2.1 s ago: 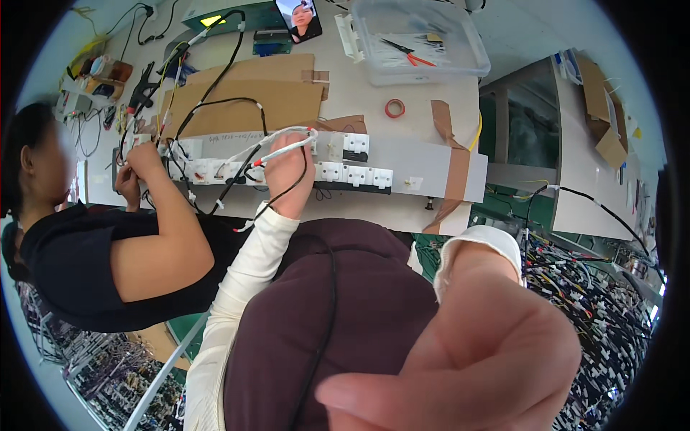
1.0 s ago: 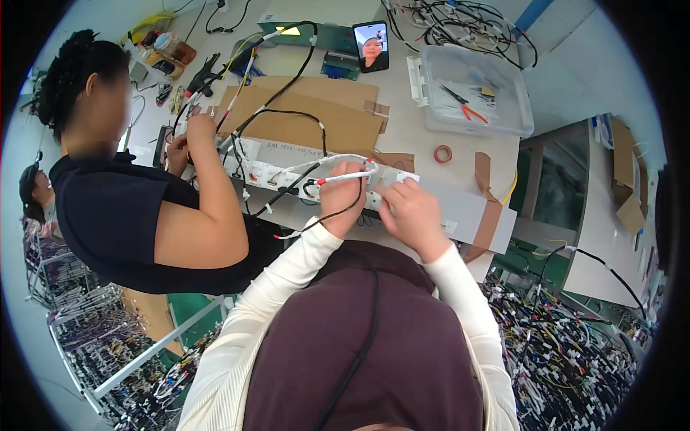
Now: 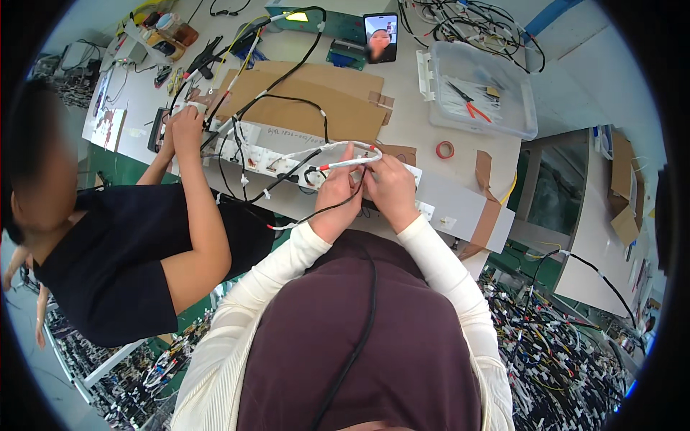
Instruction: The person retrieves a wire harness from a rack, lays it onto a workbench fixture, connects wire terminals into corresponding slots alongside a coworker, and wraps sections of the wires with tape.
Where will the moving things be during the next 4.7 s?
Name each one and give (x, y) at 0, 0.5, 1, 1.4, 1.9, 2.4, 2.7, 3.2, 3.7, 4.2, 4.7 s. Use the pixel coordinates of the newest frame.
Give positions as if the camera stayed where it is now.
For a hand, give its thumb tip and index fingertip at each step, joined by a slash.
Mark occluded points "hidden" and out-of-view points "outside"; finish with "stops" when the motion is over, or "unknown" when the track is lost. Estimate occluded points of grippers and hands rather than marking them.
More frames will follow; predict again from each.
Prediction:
left hand: (361, 183)/(355, 159) (337, 236)/(341, 220) (284, 206)/(285, 200) (255, 169)/(246, 170) (248, 160)/(258, 161) (233, 150)/(249, 152) (215, 153)/(235, 150) (229, 151)/(237, 149) (313, 186)/(311, 181) (318, 187)/(310, 186) (317, 193)/(312, 185)

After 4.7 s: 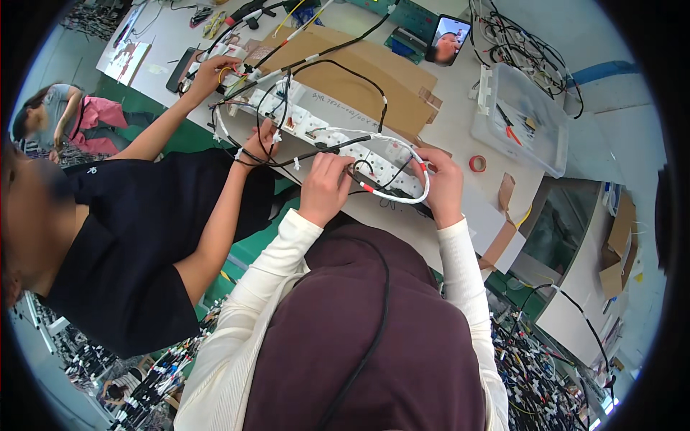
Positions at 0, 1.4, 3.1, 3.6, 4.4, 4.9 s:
black and white wire harness with red tape bands: (315, 153) (301, 120) (317, 170) (315, 163) (310, 160) (309, 172)
left hand: (351, 172)/(349, 162) (318, 137)/(330, 116) (232, 69)/(237, 66) (273, 132)/(270, 116) (364, 207)/(370, 178) (362, 212)/(368, 198)

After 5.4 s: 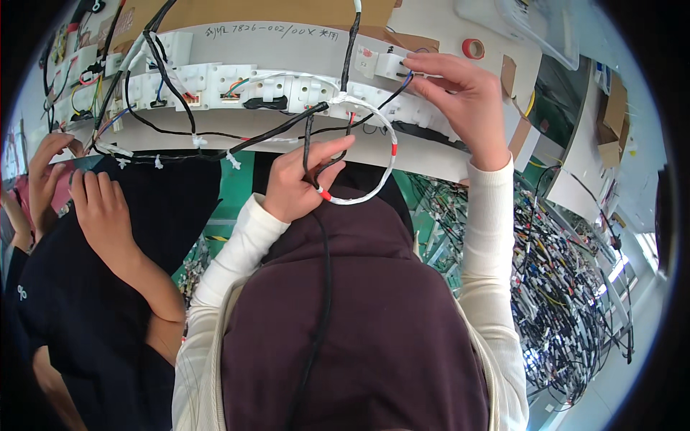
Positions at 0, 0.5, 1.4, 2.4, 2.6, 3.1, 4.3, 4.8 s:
black and white wire harness with red tape bands: (257, 139) (257, 142) (270, 131) (257, 131) (261, 130) (255, 127) (232, 135) (247, 139)
left hand: (340, 164)/(350, 139) (318, 156)/(321, 144) (396, 97)/(379, 78) (227, 111)/(232, 122) (221, 107)/(238, 115) (215, 99)/(212, 97) (158, 105)/(183, 92) (329, 166)/(327, 130)
right hand: (416, 81)/(409, 60) (425, 86)/(424, 26) (413, 74)/(394, 22) (408, 81)/(401, 66) (409, 80)/(401, 66) (411, 81)/(404, 67) (417, 77)/(413, 63) (411, 123)/(422, 90)

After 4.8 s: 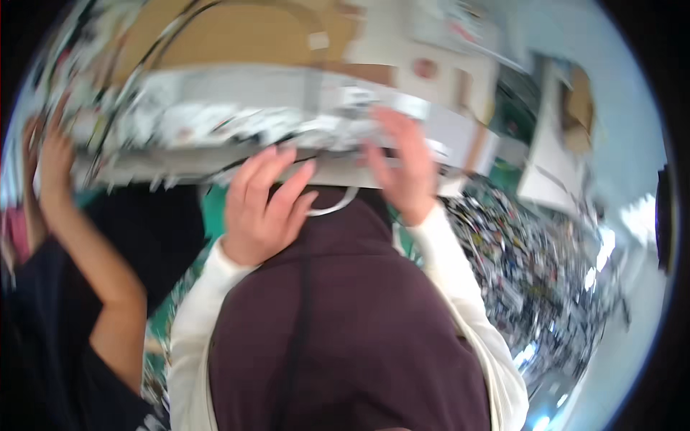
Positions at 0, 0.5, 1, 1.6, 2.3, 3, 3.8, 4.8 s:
black and white wire harness with red tape bands: (232, 166) (232, 166) (232, 166) (228, 173) (237, 169) (229, 170) (219, 173) (221, 171)
left hand: (301, 189)/(295, 158) (290, 166)/(306, 152) (240, 164)/(232, 150) (111, 188)/(109, 188) (132, 157)/(132, 149) (147, 146)/(120, 147) (97, 145)/(108, 143) (131, 158)/(124, 155)
right hand: (367, 143)/(372, 113) (370, 197)/(377, 184) (376, 178)/(372, 169) (414, 103)/(413, 89) (426, 109)/(426, 98) (314, 88)/(297, 68) (123, 114)/(123, 99) (122, 120)/(124, 110)

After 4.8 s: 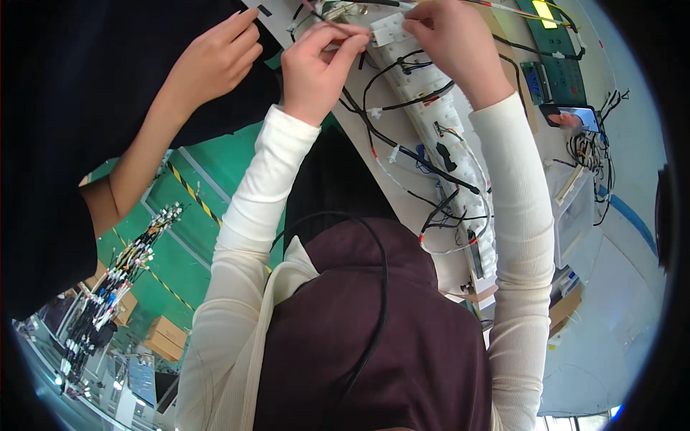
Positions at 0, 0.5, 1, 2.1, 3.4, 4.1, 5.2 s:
black and white wire harness with red tape bands: (403, 150) (402, 151) (346, 88) (381, 19) outside (379, 22) (383, 25)
left hand: (362, 42)/(358, 32) (358, 47)/(349, 44) outside outside unknown
right hand: (413, 24)/(417, 21) (405, 25)/(410, 24) (510, 213)/(521, 213) (383, 392)/(388, 389) (421, 400)/(426, 397) (393, 395)/(399, 390) (375, 365)/(382, 364)

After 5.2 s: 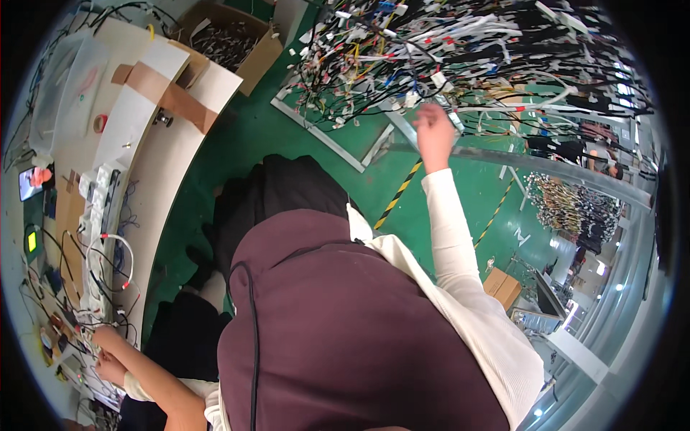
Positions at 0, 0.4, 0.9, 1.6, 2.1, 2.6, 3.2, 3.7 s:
black and white wire harness with red tape bands: (103, 291) (105, 306) (112, 326) (125, 326) (112, 331) (107, 323) (99, 308) (90, 289)
black wire harness with white connectors: hidden hidden hidden hidden (374, 95) (403, 110) (422, 119) (446, 121)
left hand: (92, 324)/(93, 328) (101, 344)/(101, 346) (116, 373)/(109, 371) (114, 364)/(114, 366) (109, 370)/(111, 366) (110, 369)/(114, 370) (107, 367)/(110, 367) (105, 363)/(105, 361)
right hand: (425, 117)/(425, 103) (353, 147)/(355, 147) (312, 107)/(312, 107) (328, 137)/(329, 137) (344, 107)/(358, 98) (354, 127)/(374, 113) (372, 145)/(395, 131) (407, 159)/(434, 152)

